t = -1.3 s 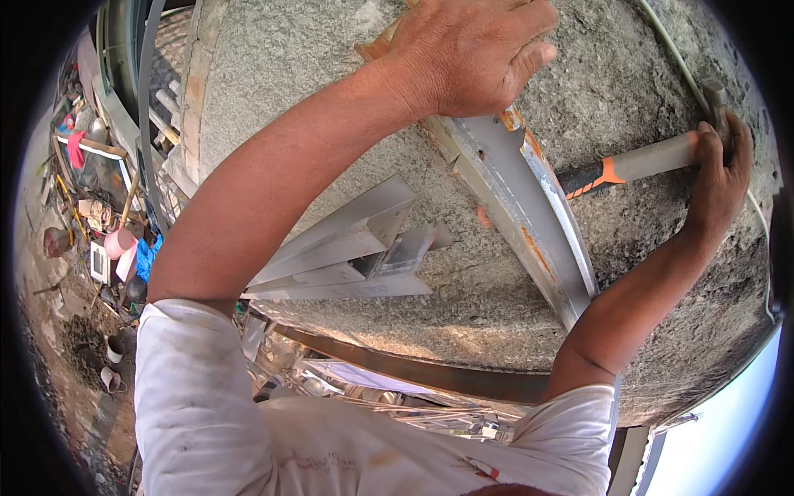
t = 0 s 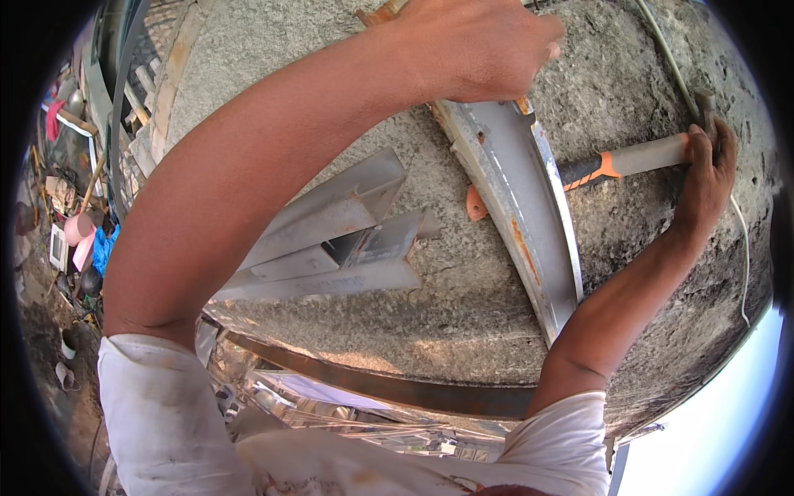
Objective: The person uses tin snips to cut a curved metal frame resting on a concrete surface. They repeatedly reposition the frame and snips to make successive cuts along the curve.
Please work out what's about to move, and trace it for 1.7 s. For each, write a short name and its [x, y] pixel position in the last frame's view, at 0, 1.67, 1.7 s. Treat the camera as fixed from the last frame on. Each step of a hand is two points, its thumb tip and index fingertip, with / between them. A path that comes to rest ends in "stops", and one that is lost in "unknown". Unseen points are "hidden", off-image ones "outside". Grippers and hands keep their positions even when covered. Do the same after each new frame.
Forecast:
left hand: [524, 52]/[522, 34] [566, 36]/[529, 26] [564, 40]/[527, 28]

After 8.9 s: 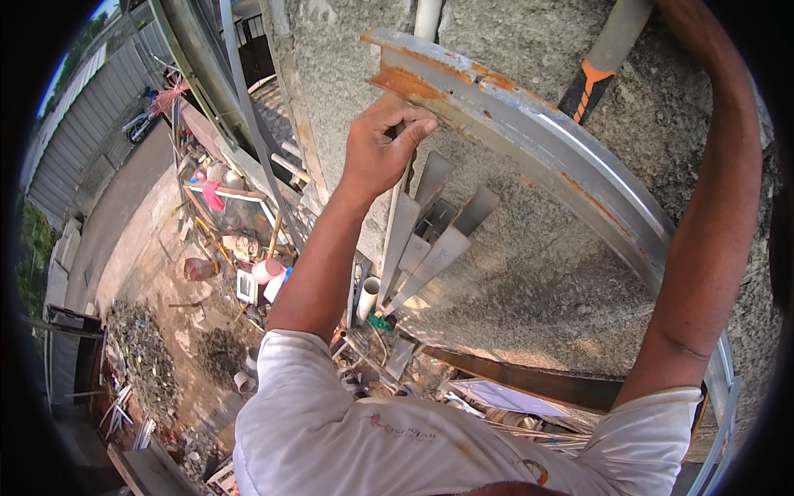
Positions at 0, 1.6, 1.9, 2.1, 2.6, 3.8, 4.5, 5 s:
yellow-handled tin snips: hidden [320, 445] [320, 445] [320, 445] [334, 451] [321, 377] [314, 292] [312, 170]
rusty gray metal channel frame: [577, 167] hidden hidden hidden hidden [552, 280] [582, 161] [584, 168]
left hand: [434, 126]/[429, 120] [290, 422]/[285, 426] [314, 448]/[311, 455] [328, 454]/[325, 461] [344, 452]/[344, 455] [319, 382]/[314, 384] [317, 313]/[311, 311] [296, 212]/[278, 200]

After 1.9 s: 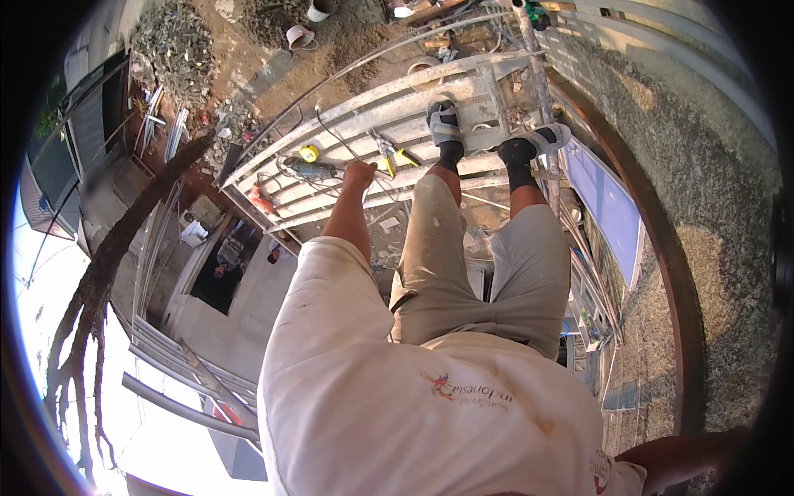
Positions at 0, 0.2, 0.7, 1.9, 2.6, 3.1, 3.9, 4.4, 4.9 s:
yellow-handled tin snips: [388, 150] [388, 150] [397, 158] [450, 57] hidden hidden hidden hidden hidden
left hand: [376, 165]/[368, 172] [391, 171]/[383, 177] [409, 161]/[408, 166] [444, 65]/[428, 65] unknown

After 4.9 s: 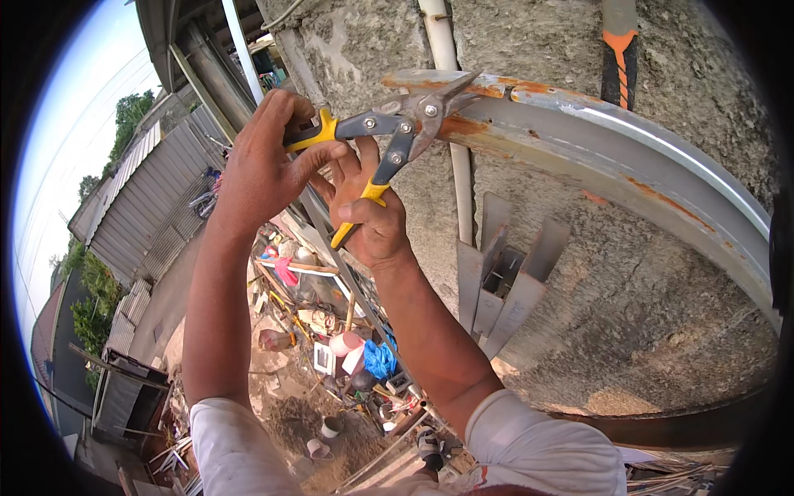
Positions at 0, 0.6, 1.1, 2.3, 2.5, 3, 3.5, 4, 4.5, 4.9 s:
yellow-handled tin snips: [391, 133] [395, 132] [400, 129] [414, 153] [402, 155] [387, 226] [377, 293] [735, 285] outside outside
left hand: [344, 158]/[305, 118] [339, 238]/[337, 129] [351, 218]/[346, 148] [373, 262]/[336, 193] [334, 221]/[305, 181] [304, 254]/[301, 237] [351, 320]/[347, 305] [354, 113]/[359, 92] [451, 55]/[434, 76] [450, 73]/[434, 85]
right hand: [343, 216]/[344, 122] [358, 224]/[340, 120] [361, 209]/[352, 110] [390, 249]/[349, 159] [383, 255]/[341, 152] [364, 315]/[332, 215] [373, 391]/[369, 296] [649, 399]/[706, 280] unknown

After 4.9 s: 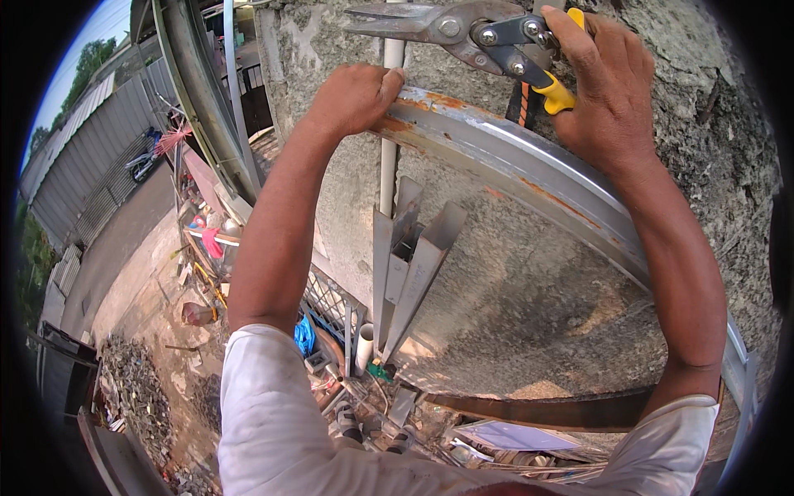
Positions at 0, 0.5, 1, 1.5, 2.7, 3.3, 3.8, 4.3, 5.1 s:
yellow-handled tin snips: [499, 40] [504, 42] [491, 39] [497, 47] [510, 55] [485, 33] [516, 61] [552, 53] [553, 47]
left hand: [398, 77]/[383, 84] [387, 74]/[372, 85] [381, 74]/[371, 83] [377, 75]/[365, 86] [404, 67]/[387, 82] [390, 62]/[380, 43] [394, 74]/[393, 89] [401, 76]/[402, 88] [395, 79]/[390, 77]
right hand: [545, 75]/[546, 10] [548, 66]/[532, 1] [545, 68]/[529, 7] [541, 68]/[515, 12] [547, 64]/[527, 10] [548, 64]/[534, 3] [573, 90]/[535, 27] [578, 85]/[556, 15] [571, 83]/[549, 15]

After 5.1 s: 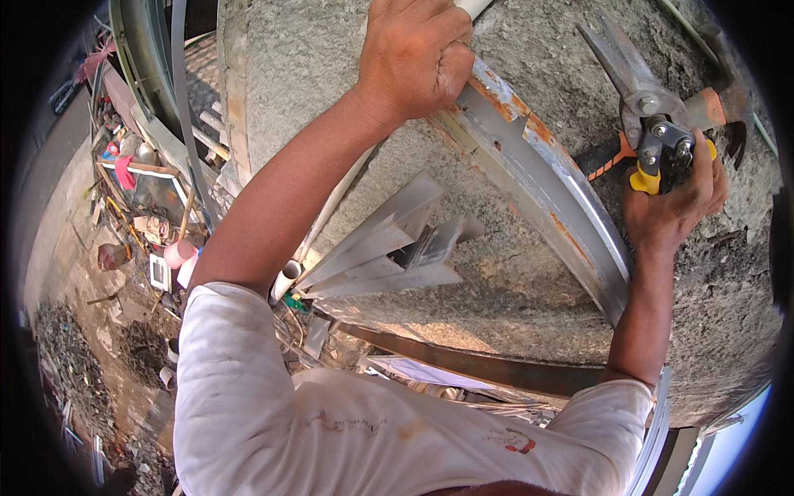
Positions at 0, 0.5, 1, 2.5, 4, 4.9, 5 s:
yellow-handled tin snips: [654, 126] [649, 115] [644, 112] [627, 109] [621, 109] [635, 122] [636, 120]
left hand: [463, 47]/[456, 41] [455, 35]/[449, 30] [452, 38]/[440, 45] [368, 4]/[372, 30] [441, 55]/[439, 41] [470, 41]/[462, 38] [484, 34]/[491, 19]
right hand: [636, 148]/[689, 127] [634, 144]/[688, 119] [640, 151]/[687, 121] [637, 151]/[680, 121] [647, 151]/[681, 128] [634, 134]/[691, 130] [625, 131]/[692, 125]

